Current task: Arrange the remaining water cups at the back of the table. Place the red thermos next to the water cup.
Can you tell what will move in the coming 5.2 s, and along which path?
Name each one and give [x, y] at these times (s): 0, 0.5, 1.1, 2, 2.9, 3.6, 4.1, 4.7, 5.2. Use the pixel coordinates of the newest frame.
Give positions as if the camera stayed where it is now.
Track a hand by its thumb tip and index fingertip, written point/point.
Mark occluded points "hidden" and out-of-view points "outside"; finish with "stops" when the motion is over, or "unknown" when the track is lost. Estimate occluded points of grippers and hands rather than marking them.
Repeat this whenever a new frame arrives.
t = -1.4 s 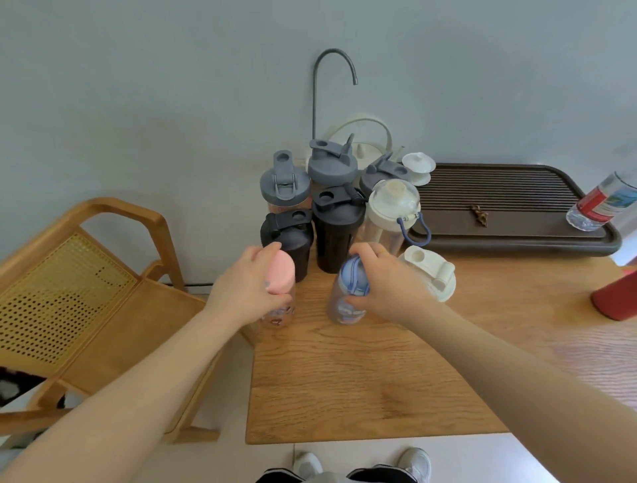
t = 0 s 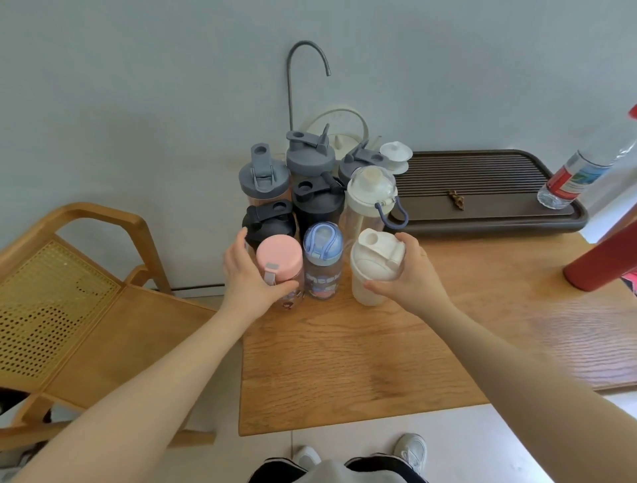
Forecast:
red thermos: [607, 259] [607, 259] [607, 259] [607, 259] [531, 264] [310, 310] [299, 298] [426, 266] [401, 231]
left hand: [296, 282]/[245, 227] [295, 293]/[242, 239] [300, 291]/[243, 229] outside [541, 260]/[545, 239] [349, 338]/[323, 295] [325, 317]/[298, 279] [382, 283]/[375, 224] [375, 302]/[365, 243]
right hand: [364, 283]/[390, 233] [361, 296]/[392, 255] [377, 303]/[407, 261] outside [600, 266]/[618, 222] [321, 349]/[315, 281] [296, 326]/[295, 267] [422, 264]/[442, 229] [407, 227]/[422, 195]

